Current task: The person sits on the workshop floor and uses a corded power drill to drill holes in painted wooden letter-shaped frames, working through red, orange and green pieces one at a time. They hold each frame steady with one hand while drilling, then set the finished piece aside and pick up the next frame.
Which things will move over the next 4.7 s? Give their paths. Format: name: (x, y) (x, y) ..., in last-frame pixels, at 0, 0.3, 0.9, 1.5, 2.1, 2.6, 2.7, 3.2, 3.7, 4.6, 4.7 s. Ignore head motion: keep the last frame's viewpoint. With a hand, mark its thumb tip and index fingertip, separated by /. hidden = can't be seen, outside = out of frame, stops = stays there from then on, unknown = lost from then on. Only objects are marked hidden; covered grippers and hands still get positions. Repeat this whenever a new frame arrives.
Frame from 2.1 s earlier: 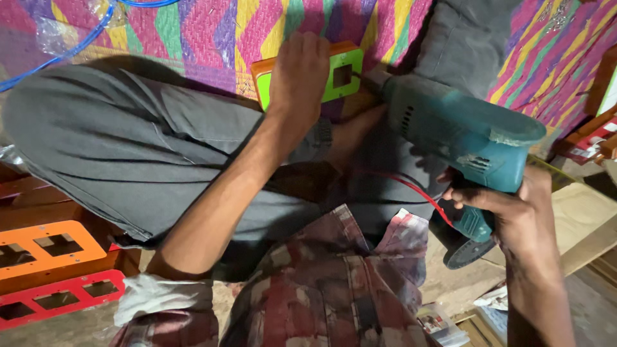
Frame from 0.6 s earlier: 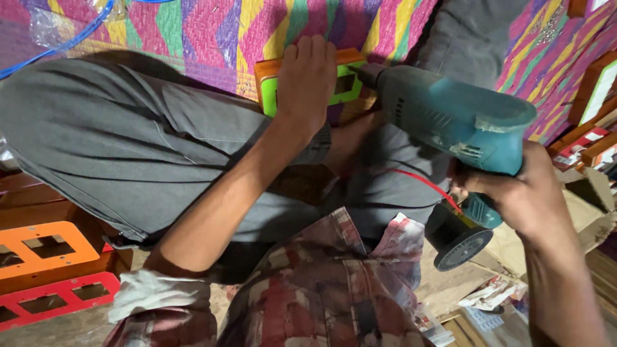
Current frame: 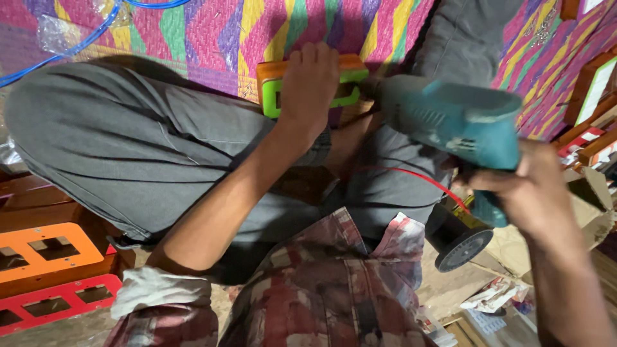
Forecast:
teal corded power drill: (453, 118) (456, 128) (455, 129) (442, 124) (495, 118) (467, 142) (458, 144) (416, 156) (412, 152) (429, 138) (433, 142)
green three-window faceplate: (314, 91) (314, 89) (314, 88) (312, 87) (311, 69) (304, 74) (304, 74) (307, 69) (307, 68) (308, 67) (307, 62)
shallow wooden box base: (310, 75) (310, 72) (310, 72) (308, 72) (318, 57) (301, 61) (302, 61) (304, 61) (304, 59) (303, 58) (302, 53)
left hand: (323, 75)/(324, 61) (327, 71)/(327, 59) (316, 85)/(326, 60) (321, 78)/(327, 55) (338, 70)/(343, 52) (304, 77)/(316, 33) (300, 75)/(316, 35) (305, 92)/(306, 48) (299, 92)/(302, 40) (300, 82)/(314, 45) (306, 92)/(307, 39)
right hand: (475, 179)/(464, 165) (473, 193)/(457, 169) (467, 190)/(450, 165) (454, 190)/(444, 169) (492, 180)/(486, 155) (467, 203)/(454, 176) (454, 206)/(445, 182) (414, 210)/(408, 193) (407, 202)/(402, 186) (431, 194)/(419, 176) (428, 197)/(418, 177)

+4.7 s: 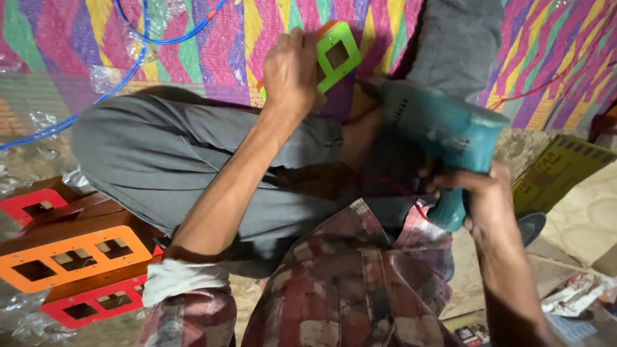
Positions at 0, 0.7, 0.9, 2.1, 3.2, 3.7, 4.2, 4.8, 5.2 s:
teal corded power drill: (445, 123) (422, 139) (423, 136) (389, 135) (414, 133) (432, 126) (429, 123) (428, 109) (425, 108)
green three-window faceplate: (313, 67) (304, 66) (303, 67) (318, 56) stops
left hand: (317, 95)/(310, 46) (294, 63)/(280, 52) (288, 62)/(278, 49) (308, 48)/(291, 66) (304, 47)/(298, 54) (317, 52)/(323, 57) (313, 53)/(321, 52) (317, 52)/(322, 52) (326, 52)/(330, 41)
right hand: (448, 180)/(436, 162) (425, 189)/(415, 176) (425, 189)/(415, 178) (398, 195)/(389, 181) (428, 189)/(416, 173) (439, 183)/(427, 167) (436, 179)/(427, 163) (441, 165)/(433, 155) (445, 171)/(442, 163)

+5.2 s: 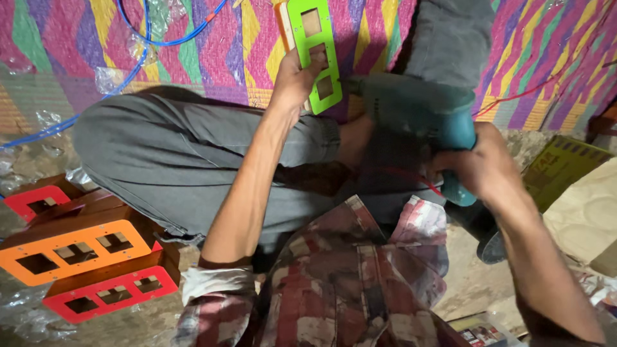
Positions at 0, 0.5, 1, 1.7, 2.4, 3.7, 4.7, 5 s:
teal corded power drill: (419, 108) (429, 102) (435, 101) (458, 100) (443, 72) (358, 54) (347, 54) (347, 51)
green three-window faceplate: (316, 56) (312, 55) (314, 54) (322, 54) (296, 39) (246, 65) (239, 9) (224, 17)
left hand: (323, 55)/(327, 44) (308, 39)/(325, 46) (306, 42)/(324, 43) (311, 40)/(330, 44) (302, 31)/(311, 19) (206, 50)/(252, 34) (224, 7)/outside (261, 20)/(195, 0)
right hand: (440, 170)/(436, 162) (447, 153)/(433, 144) (457, 154)/(445, 148) (470, 156)/(451, 134) (449, 128)/(438, 115) (342, 96)/(350, 80) (336, 95)/(329, 93) (336, 94)/(330, 96)

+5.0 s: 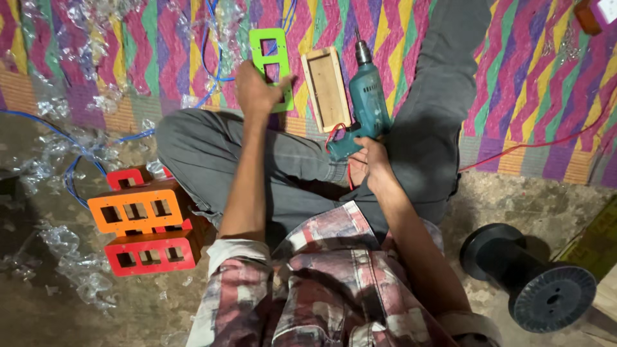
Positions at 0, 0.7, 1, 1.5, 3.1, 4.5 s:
green three-window faceplate: (272, 70) (268, 63) (277, 62) (312, 76) (307, 81) hidden
left hand: (297, 72)/(255, 60) (291, 60)/(265, 53) (269, 47)/(280, 46) (341, 82)/(318, 76) (295, 76)/(287, 90) (319, 53)/(309, 64)
right hand: (355, 130)/(352, 134) (358, 125)/(350, 126) (356, 127)/(352, 126) (349, 125)/(346, 124) (303, 97)/(331, 66) outside

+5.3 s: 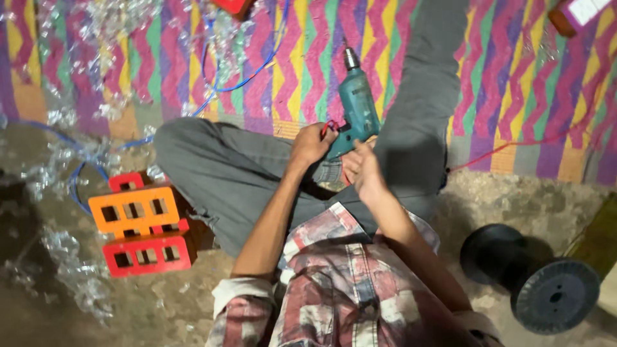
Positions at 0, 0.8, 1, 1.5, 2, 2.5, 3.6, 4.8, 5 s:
teal corded power drill: (359, 106) (366, 100) (362, 100) (365, 86) (363, 93) (366, 84) (424, 129) (430, 125) (428, 120)
orange three-window wooden frame: (133, 209) (133, 209) (133, 209) (141, 203) (144, 168) (268, 123) (331, 111) stops
left hand: (339, 130)/(329, 134) (321, 130)/(319, 120) (316, 149)/(308, 142) (148, 196)/(123, 214) (175, 160)/(102, 164) (288, 136)/(249, 97) (337, 131)/(328, 90) (339, 125)/(332, 86) (336, 123)/(331, 87)
right hand: (356, 138)/(348, 144) (359, 94)/(352, 95) (364, 100)/(354, 99) (368, 89)/(358, 88) (360, 101)/(354, 96) (367, 120)/(372, 111) (432, 171)/(421, 152) (434, 164)/(429, 146) (429, 157)/(424, 142)

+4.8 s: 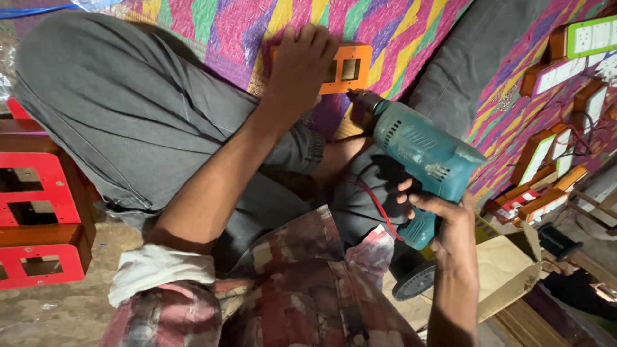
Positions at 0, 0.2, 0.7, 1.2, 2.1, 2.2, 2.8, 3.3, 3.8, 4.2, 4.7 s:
teal corded power drill: (426, 152) (428, 149) (427, 147) (442, 142) (442, 146) (445, 149) (446, 131) (444, 127) (462, 85) (469, 78) (473, 139)
left hand: (315, 87)/(332, 36) (313, 82)/(331, 37) (324, 64)/(329, 36) (327, 67)/(331, 37) (310, 80)/(329, 41) (312, 76)/(329, 40) (320, 80)/(338, 55) (328, 78)/(336, 56) (326, 73)/(335, 50) (325, 72)/(336, 51) (320, 94)/(338, 50)
right hand: (419, 200)/(416, 174) (420, 194)/(414, 168) (415, 191)/(405, 173) (437, 188)/(425, 165) (440, 189)/(432, 171) (438, 194)/(431, 175) (436, 186)/(433, 164) (435, 182)/(432, 165) (476, 142)/(469, 122) (485, 137)/(475, 123) (456, 189)/(451, 166)

